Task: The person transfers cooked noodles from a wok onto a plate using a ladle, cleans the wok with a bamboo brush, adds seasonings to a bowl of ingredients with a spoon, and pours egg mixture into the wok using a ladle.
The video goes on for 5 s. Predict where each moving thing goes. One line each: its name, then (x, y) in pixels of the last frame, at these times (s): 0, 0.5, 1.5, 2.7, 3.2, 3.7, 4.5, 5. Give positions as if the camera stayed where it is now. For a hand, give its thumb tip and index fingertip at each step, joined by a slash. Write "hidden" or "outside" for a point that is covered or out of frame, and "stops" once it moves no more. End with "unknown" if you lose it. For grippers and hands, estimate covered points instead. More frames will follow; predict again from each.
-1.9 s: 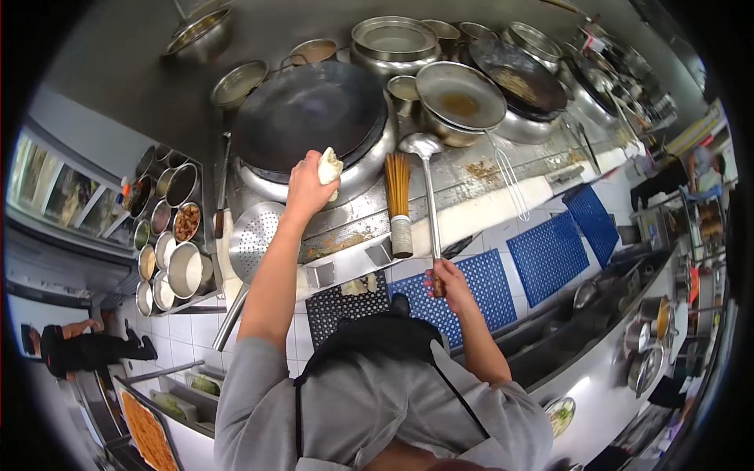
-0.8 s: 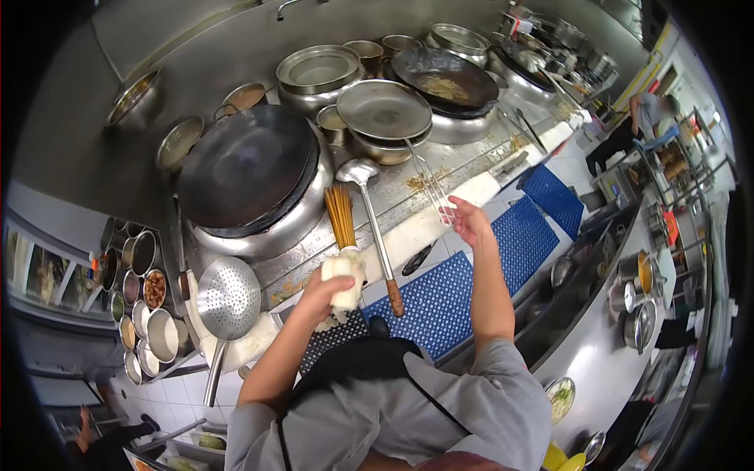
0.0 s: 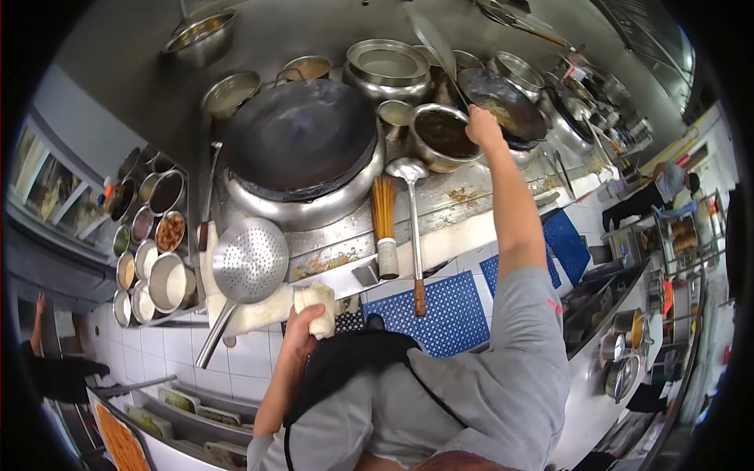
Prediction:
folded white cloth: (315, 309) (279, 266) (254, 256) (254, 267) (251, 266) (254, 265) (256, 273) (256, 271)
steel ladle with wooden grip: (415, 224) (415, 224) (460, 195) (462, 167) (456, 161) (392, 156) (441, 158) (486, 167)
fine mesh strainer with wire handle: (435, 45) (309, 110) (283, 156) (279, 163) (281, 162) (286, 156) stops
left hand: (321, 306)/(322, 292) (261, 252)/(293, 245) (246, 243)/(263, 238) (247, 254)/(263, 247) (246, 255)/(261, 249) (249, 256)/(262, 250) (250, 263)/(261, 257) (249, 261)/(262, 258)
right hand: (471, 123)/(471, 116) (328, 207)/(326, 193) (455, 257)/(461, 245) (477, 180)/(474, 185) (475, 168)/(472, 170) (424, 185)/(393, 183) (449, 216)/(454, 194) (494, 194)/(496, 200)

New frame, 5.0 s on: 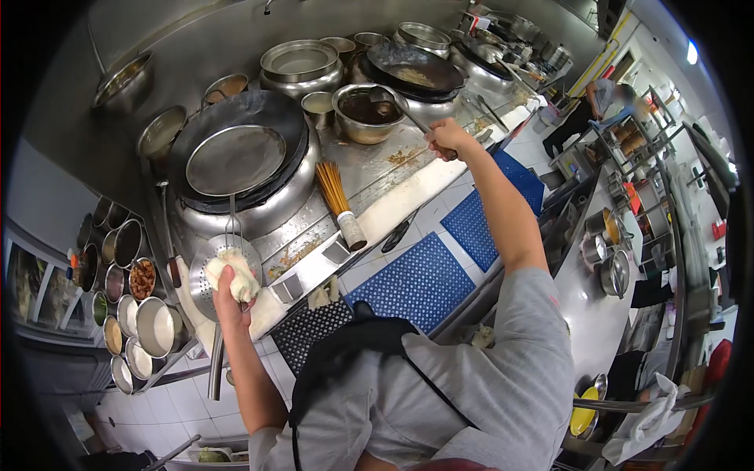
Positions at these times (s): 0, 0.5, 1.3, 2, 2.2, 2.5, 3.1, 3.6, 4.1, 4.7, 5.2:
folded white cloth: (233, 274) (232, 276) (231, 276) (240, 270) (247, 260) (270, 230) (402, 167) (428, 180) (416, 270) hidden hidden
steel ladle with wooden grip: (412, 118) (390, 120) (354, 108) (290, 166) (322, 157) (364, 187) (382, 209) (372, 200) stops
fine mesh strainer with wire handle: (236, 160) (235, 161) (227, 163) (234, 166) (238, 155) (255, 120) (398, 96) (414, 96) (417, 98) (376, 52) (335, 34)
left hand: (224, 265)/(236, 261) (225, 265)/(235, 260) (225, 268)/(233, 261) (233, 261)/(240, 256) (241, 250)/(246, 246) (267, 220)/(265, 217) (406, 157)/(402, 157) (430, 169)/(428, 171) (424, 269)/(416, 262) (322, 363)/(316, 364) (319, 367)/(313, 370)
right hand: (427, 136)/(431, 141) (411, 115)/(409, 117) (379, 113)/(374, 118) (326, 221)/(322, 198) (359, 226)/(361, 198) (390, 249)/(394, 222) (403, 266)/(406, 233) (416, 255)/(404, 265) (434, 248)/(424, 254) (402, 141)/(398, 132) (376, 120)/(372, 115)

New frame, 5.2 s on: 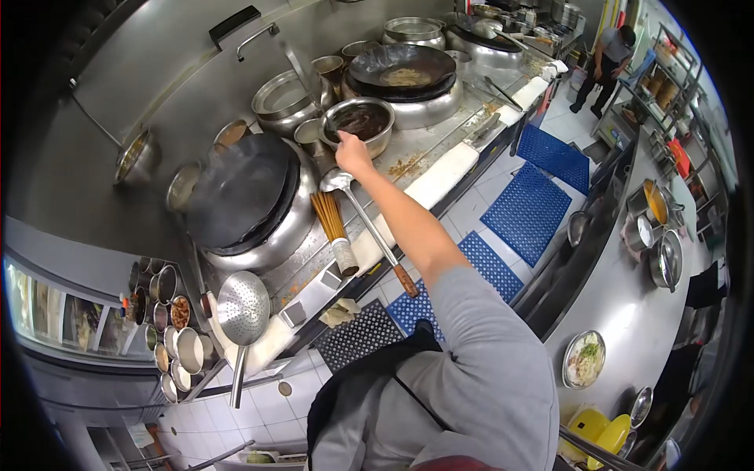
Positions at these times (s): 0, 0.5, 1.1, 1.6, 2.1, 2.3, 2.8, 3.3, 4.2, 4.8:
folded white cloth: hidden (329, 352) (247, 242) (245, 234) (246, 232) (242, 225) (262, 179) (281, 139) (285, 135) (256, 194)
fine mesh strainer with wire handle: (297, 65) (348, 118) stops
large black wok: (239, 188) (239, 188) (239, 188) (240, 189) (239, 190) (241, 181) (265, 140) (281, 111) (292, 100) (274, 144)
left hand: (334, 383)/(331, 384) (334, 346)/(332, 342) (225, 242)/(246, 232) (234, 223)/(244, 221) (239, 221)/(246, 221) (238, 213)/(243, 216) (256, 165)/(264, 166) (277, 128)/(279, 135) (287, 123)/(282, 133) (245, 185)/(253, 186)
right hand: (341, 145)/(338, 140) (412, 177)/(399, 183) (457, 274)/(443, 282) (459, 314)/(459, 317) (455, 314)/(456, 316) (462, 315)/(462, 317) (470, 316)/(472, 321) (471, 313)/(470, 317) (470, 316)/(469, 318) (464, 298)/(463, 303)

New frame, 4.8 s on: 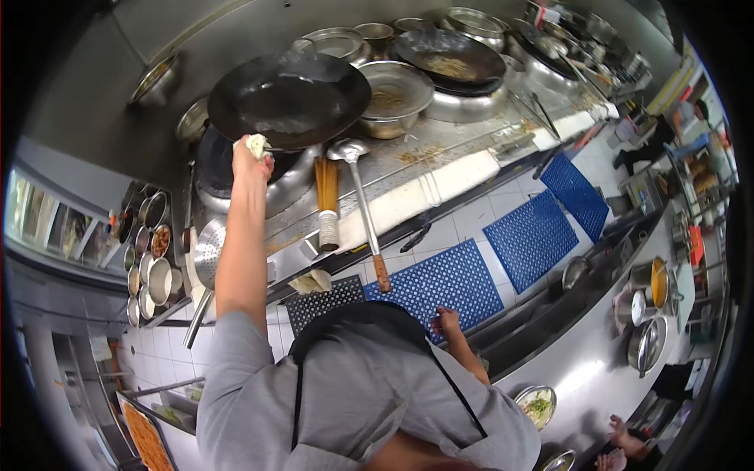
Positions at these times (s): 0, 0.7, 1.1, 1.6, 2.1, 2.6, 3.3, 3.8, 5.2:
folded white cloth: (256, 146) (234, 193) (235, 185) (259, 166) (297, 141) (358, 107) (344, 117) (333, 123) (208, 308)
steel ladle with wooden grip: (363, 203) (356, 187) (519, 205) (617, 261) (666, 300) (669, 302) (672, 305) (671, 306) (259, 156)
large black wok: (289, 99) (248, 136) (250, 129) (266, 124) stops
left hand: (248, 135)/(255, 138) (226, 183)/(230, 184) (228, 176)/(235, 174) unknown
right hand: (438, 306)/(436, 309) (363, 257)/(365, 253) (472, 274)/(478, 262) unknown

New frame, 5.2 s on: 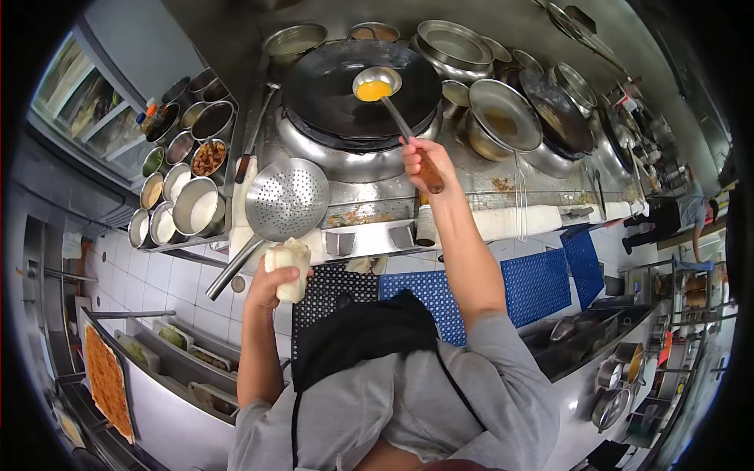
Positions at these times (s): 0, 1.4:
folded white cloth: (287, 270) (332, 244)
left hand: (297, 270)/(299, 248) (329, 240)/(337, 226)

